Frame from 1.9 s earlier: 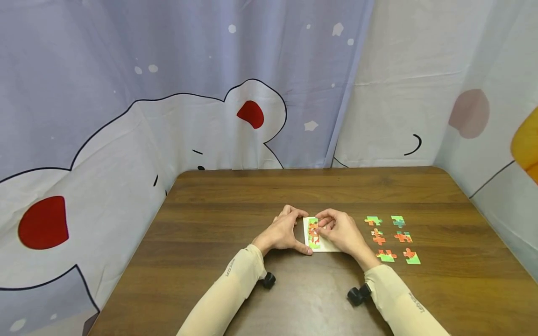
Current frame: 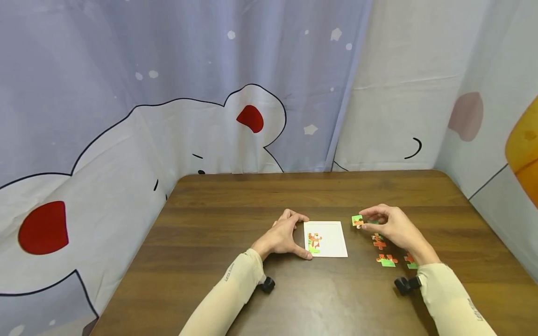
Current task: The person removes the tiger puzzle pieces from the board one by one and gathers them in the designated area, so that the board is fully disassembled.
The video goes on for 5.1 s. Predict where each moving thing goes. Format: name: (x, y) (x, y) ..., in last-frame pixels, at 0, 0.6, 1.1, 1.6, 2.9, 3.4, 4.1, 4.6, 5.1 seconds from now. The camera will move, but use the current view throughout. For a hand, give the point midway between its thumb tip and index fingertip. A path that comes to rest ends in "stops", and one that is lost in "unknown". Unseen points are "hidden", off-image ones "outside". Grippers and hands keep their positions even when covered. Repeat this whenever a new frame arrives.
right hand: (356, 219) (352, 224) (351, 225) (351, 223) (317, 231) (313, 238) (314, 237) stops

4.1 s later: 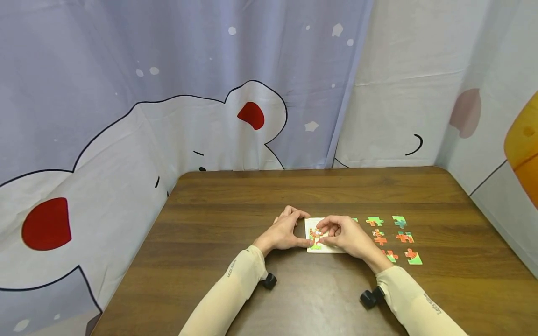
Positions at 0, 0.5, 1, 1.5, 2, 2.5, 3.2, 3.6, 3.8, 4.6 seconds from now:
orange and white edge puzzle piece: (314, 233) (315, 233) (316, 232) (316, 230) (332, 225) (361, 224) (359, 238) stops
right hand: (315, 234) (316, 231) (316, 230) (317, 230) (332, 225) (361, 224) (359, 235) (358, 235) stops

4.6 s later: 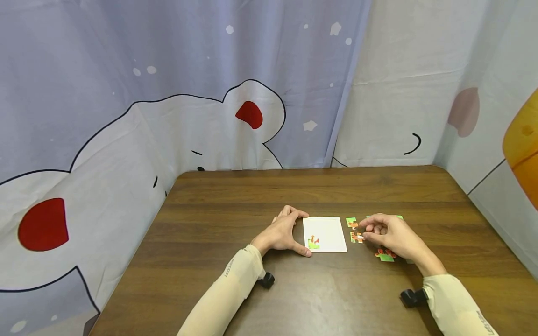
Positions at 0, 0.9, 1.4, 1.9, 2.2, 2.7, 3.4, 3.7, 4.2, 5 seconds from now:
right hand: (357, 230) (356, 210) (337, 213) (315, 228) (315, 232) (312, 239) stops

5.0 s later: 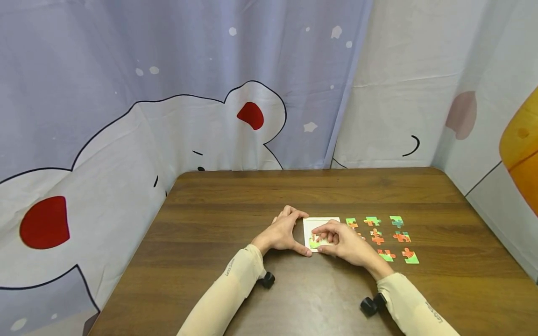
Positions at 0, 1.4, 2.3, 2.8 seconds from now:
green corner puzzle piece with tiger paws: (314, 243) (360, 233) (359, 252) (359, 253)
right hand: (312, 240) (356, 233) (354, 248) (354, 249)

